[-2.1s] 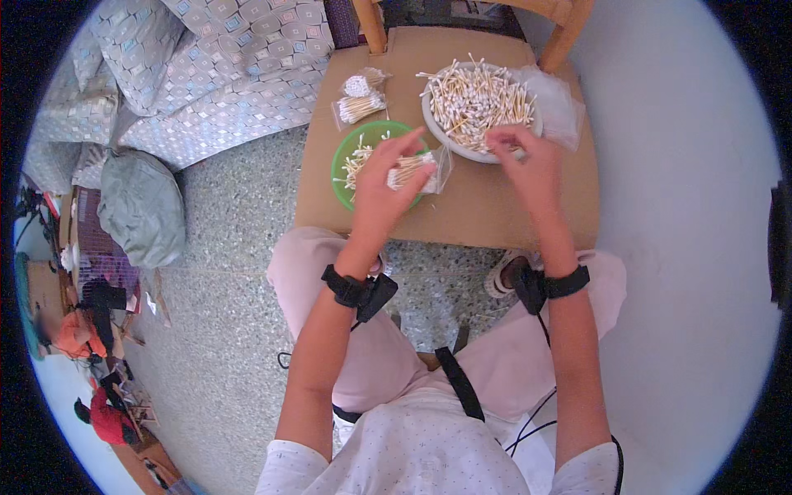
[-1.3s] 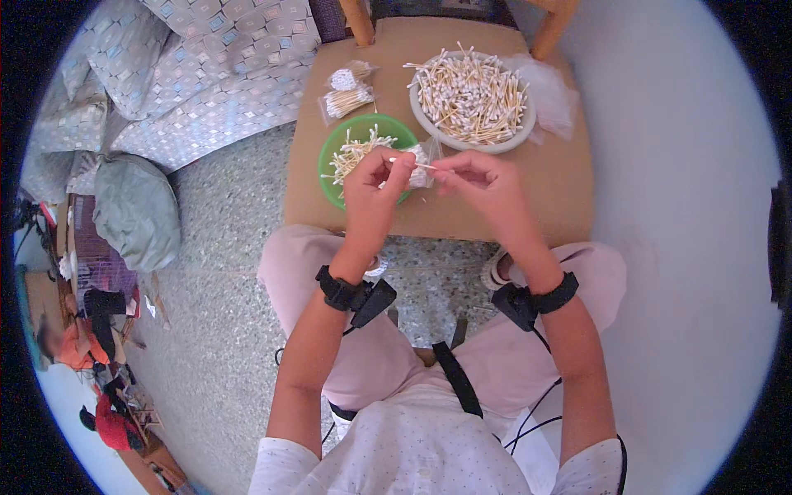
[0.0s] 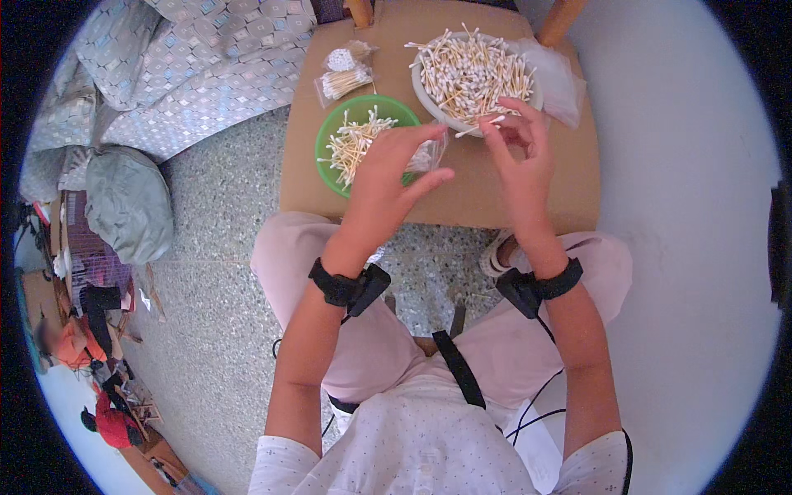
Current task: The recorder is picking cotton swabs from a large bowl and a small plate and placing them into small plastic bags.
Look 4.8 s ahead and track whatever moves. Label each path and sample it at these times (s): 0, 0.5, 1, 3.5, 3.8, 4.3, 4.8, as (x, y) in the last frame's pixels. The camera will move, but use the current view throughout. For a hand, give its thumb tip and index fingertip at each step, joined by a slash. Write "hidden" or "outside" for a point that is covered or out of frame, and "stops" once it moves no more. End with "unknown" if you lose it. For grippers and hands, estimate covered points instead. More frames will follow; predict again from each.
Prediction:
wooden cotton swab: (480, 126) (446, 140) hidden hidden hidden hidden hidden
left hand: (441, 172)/(435, 128) (429, 177)/(426, 116) (424, 174)/(429, 121) (429, 174)/(423, 120) (431, 165)/(419, 116) (433, 160)/(428, 126) (438, 167)/(438, 154)
right hand: (479, 128)/(485, 110) (456, 139)/(454, 130) (436, 170)/(422, 146) (488, 124)/(494, 101) (483, 128)/(492, 123) (494, 109)/(489, 96) (439, 156)/(435, 141)

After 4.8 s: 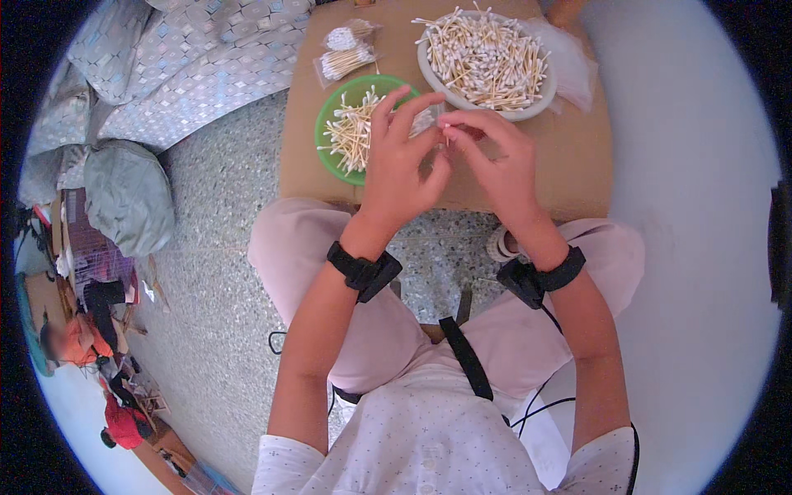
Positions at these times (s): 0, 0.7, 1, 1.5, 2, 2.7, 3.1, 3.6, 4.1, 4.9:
wooden cotton swab: (445, 136) (428, 130) (441, 118) (456, 116) (457, 106) (442, 125) hidden hidden hidden hidden
left hand: (447, 148)/(447, 134) (418, 130)/(415, 123) (425, 132)/(423, 124) (429, 134)/(424, 125) (439, 151)/(436, 96) (439, 150)/(436, 94) (433, 148)/(438, 96) (389, 110)/(377, 73) (347, 101)/(351, 75) (418, 119)/(415, 92)
right hand: (449, 136)/(444, 121) (442, 146)/(439, 134) (457, 122)/(453, 121) (467, 119)/(454, 111) (482, 103)/(484, 86) (451, 128)/(451, 120) (442, 140)/(435, 131) (509, 104)/(510, 92) (496, 100)/(495, 92) (489, 96)/(489, 86)

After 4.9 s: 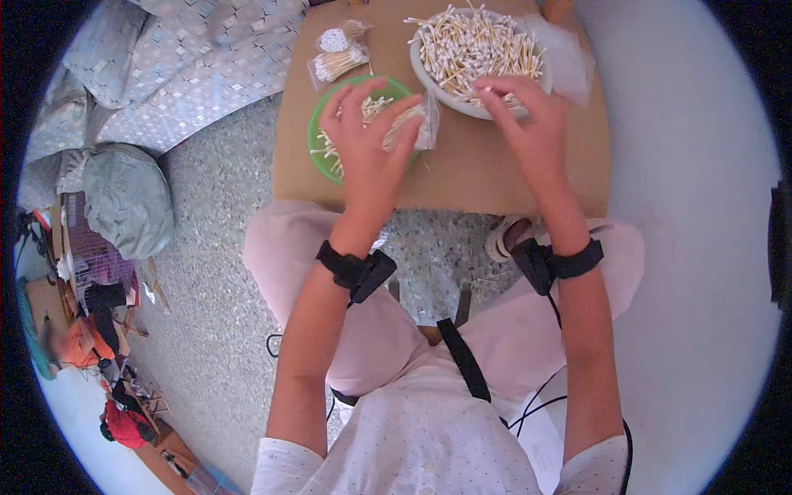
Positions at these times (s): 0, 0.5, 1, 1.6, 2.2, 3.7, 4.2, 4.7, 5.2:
wooden cotton swab: (478, 93) (445, 106) (416, 125) (437, 126) (449, 108) (444, 113) (448, 113) (445, 119) (441, 115)
left hand: (411, 120)/(408, 92) (419, 128)/(419, 123) (406, 127)/(403, 119) (425, 140)/(421, 128) (442, 162)/(422, 95) (439, 145)/(416, 97) stops
right hand: (482, 95)/(482, 86) (467, 105)/(460, 98) (439, 147)/(440, 138) (442, 131)/(440, 125) (466, 103)/(477, 95) (466, 109)/(475, 102) (467, 111)/(475, 104) (462, 118)/(473, 112) (456, 119)/(462, 112)

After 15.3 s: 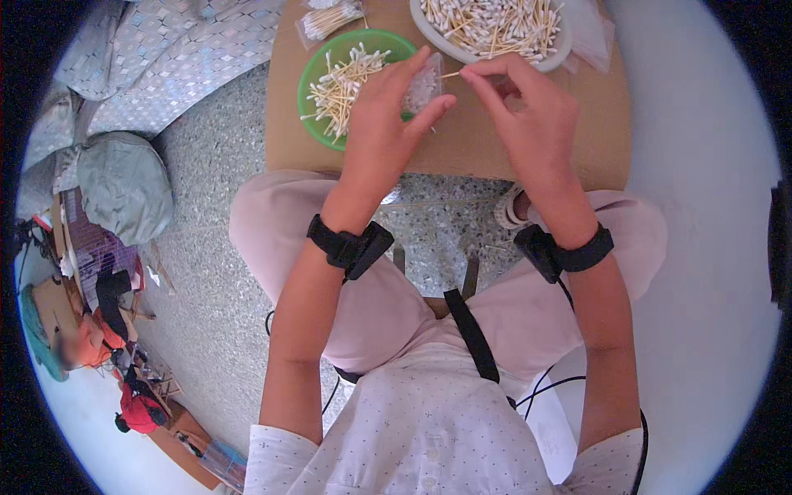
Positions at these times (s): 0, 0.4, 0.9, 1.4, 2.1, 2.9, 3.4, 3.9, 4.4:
small clear plastic bag of cotton swabs: (422, 85) (421, 85) (421, 85) (421, 86) (423, 85) (420, 89) (404, 87) stops
right hand: (469, 80)/(479, 72) (465, 80)/(476, 73) (452, 83)/(463, 74) (455, 91)/(464, 82) (453, 93)/(461, 87) (447, 102)/(444, 89) (501, 58)/(505, 48) (497, 59)/(499, 54) (500, 57)/(507, 54)

